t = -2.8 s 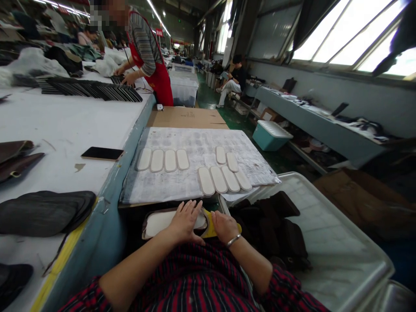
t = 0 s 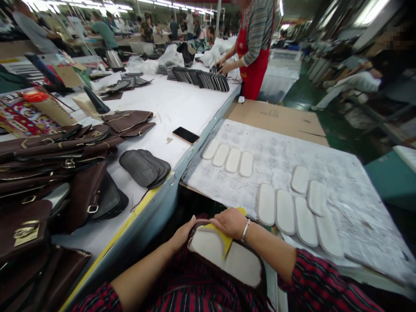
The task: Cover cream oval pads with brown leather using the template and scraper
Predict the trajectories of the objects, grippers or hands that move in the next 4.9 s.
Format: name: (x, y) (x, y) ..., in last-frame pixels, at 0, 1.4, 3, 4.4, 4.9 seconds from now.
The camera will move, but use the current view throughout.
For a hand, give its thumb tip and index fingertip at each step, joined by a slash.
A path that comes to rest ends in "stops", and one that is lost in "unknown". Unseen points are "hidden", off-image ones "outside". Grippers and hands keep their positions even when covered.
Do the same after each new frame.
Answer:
yellow plastic scraper: (225, 234) (186, 256) hidden (247, 201) (247, 201)
brown leather bag with cream oval base pad: (226, 256) (227, 243) (221, 241) (231, 258) (232, 255)
left hand: (196, 216)/(209, 221) (196, 206)/(211, 216) (201, 222)/(206, 214) (218, 241)/(227, 225) (218, 236)/(226, 227)
right hand: (212, 221)/(220, 226) (186, 248)/(185, 251) unknown

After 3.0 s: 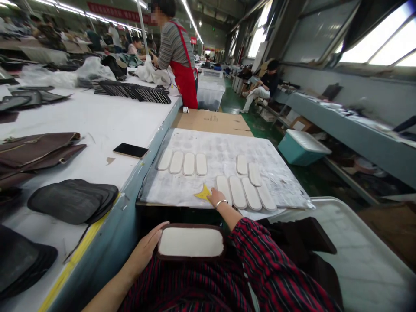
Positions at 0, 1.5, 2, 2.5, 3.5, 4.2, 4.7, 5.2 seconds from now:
brown leather bag with cream oval base pad: (191, 242) (204, 257) (203, 253) (200, 247) (185, 238) (199, 235) stops
left hand: (162, 231)/(169, 222) (185, 241)/(191, 223) (183, 236)/(190, 224) (186, 258)/(193, 221) (206, 261)/(210, 222) (86, 223)/(86, 204) (92, 215)/(86, 204) outside

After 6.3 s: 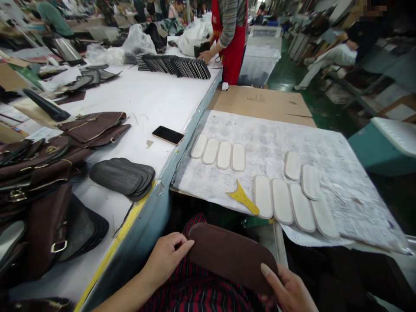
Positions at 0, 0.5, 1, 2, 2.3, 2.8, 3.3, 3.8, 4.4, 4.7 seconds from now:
brown oval leather piece: (232, 257) (230, 252) (230, 252) (230, 255) (225, 249) (225, 249) (226, 251) stops

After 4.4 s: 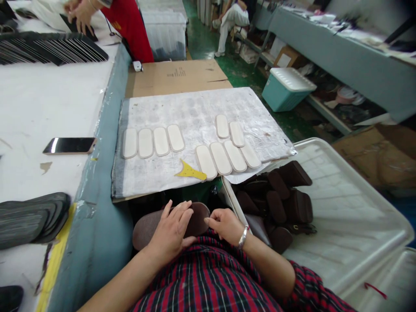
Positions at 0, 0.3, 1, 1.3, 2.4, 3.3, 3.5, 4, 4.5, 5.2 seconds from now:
left hand: (191, 234)/(194, 214) (195, 235)/(196, 216) (193, 239)/(201, 232) (191, 243)/(201, 234) (126, 252)/(130, 241) (147, 250)/(135, 229) (148, 249)/(137, 229) (150, 249)/(138, 230) (147, 247)/(138, 228) (139, 248)/(137, 228)
right hand: (205, 219)/(210, 227) (205, 217)/(210, 227) (204, 215)/(210, 224) (204, 218)/(212, 226) (176, 241)/(172, 212) (157, 254)/(152, 222) (153, 243)/(158, 204) (146, 237)/(161, 215) (148, 215)/(164, 214) (136, 241)/(151, 218)

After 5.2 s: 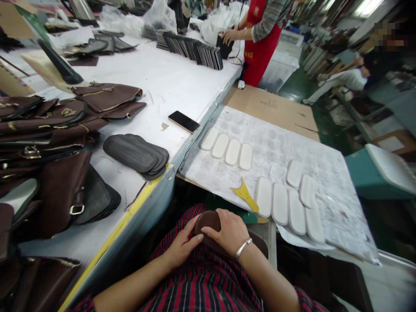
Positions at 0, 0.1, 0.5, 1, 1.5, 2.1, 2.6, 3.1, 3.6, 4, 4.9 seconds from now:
brown oval leather piece: (228, 237) (229, 236) (229, 239) (227, 247) (233, 244) (235, 245) (231, 243) (230, 235) (231, 239) (236, 242) (232, 248)
left hand: (201, 235)/(201, 215) (201, 235)/(201, 216) (199, 234)/(201, 217) (188, 221)/(206, 216) (206, 226)/(208, 216) (205, 227)/(206, 214) (209, 229)/(211, 217) (213, 230)/(208, 213) (225, 251)/(222, 215) (232, 250)/(228, 225) (230, 232)/(229, 227)
right hand: (205, 228)/(216, 217) (203, 224)/(215, 218) (206, 217)/(212, 218) (205, 251)/(199, 230) (224, 275)/(231, 240) (255, 283)/(272, 253) (230, 270)/(243, 230) (231, 260)/(242, 225) (232, 250)/(239, 230) (239, 257)/(248, 237) (229, 254)/(239, 237)

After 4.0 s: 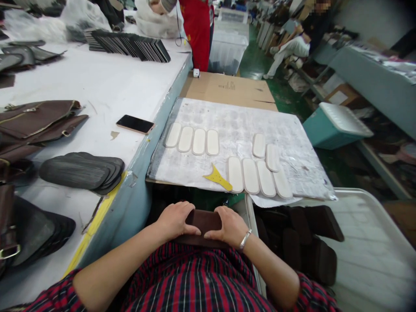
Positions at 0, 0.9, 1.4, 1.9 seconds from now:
brown oval leather piece: (203, 224) (198, 231) (198, 230) (189, 222)
left hand: (198, 234)/(195, 213) (192, 218)/(195, 214) (181, 207)/(188, 209) (167, 213)/(175, 208)
right hand: (206, 238)/(215, 217) (194, 238)/(206, 219) (210, 210)/(209, 210) (203, 254)/(216, 212)

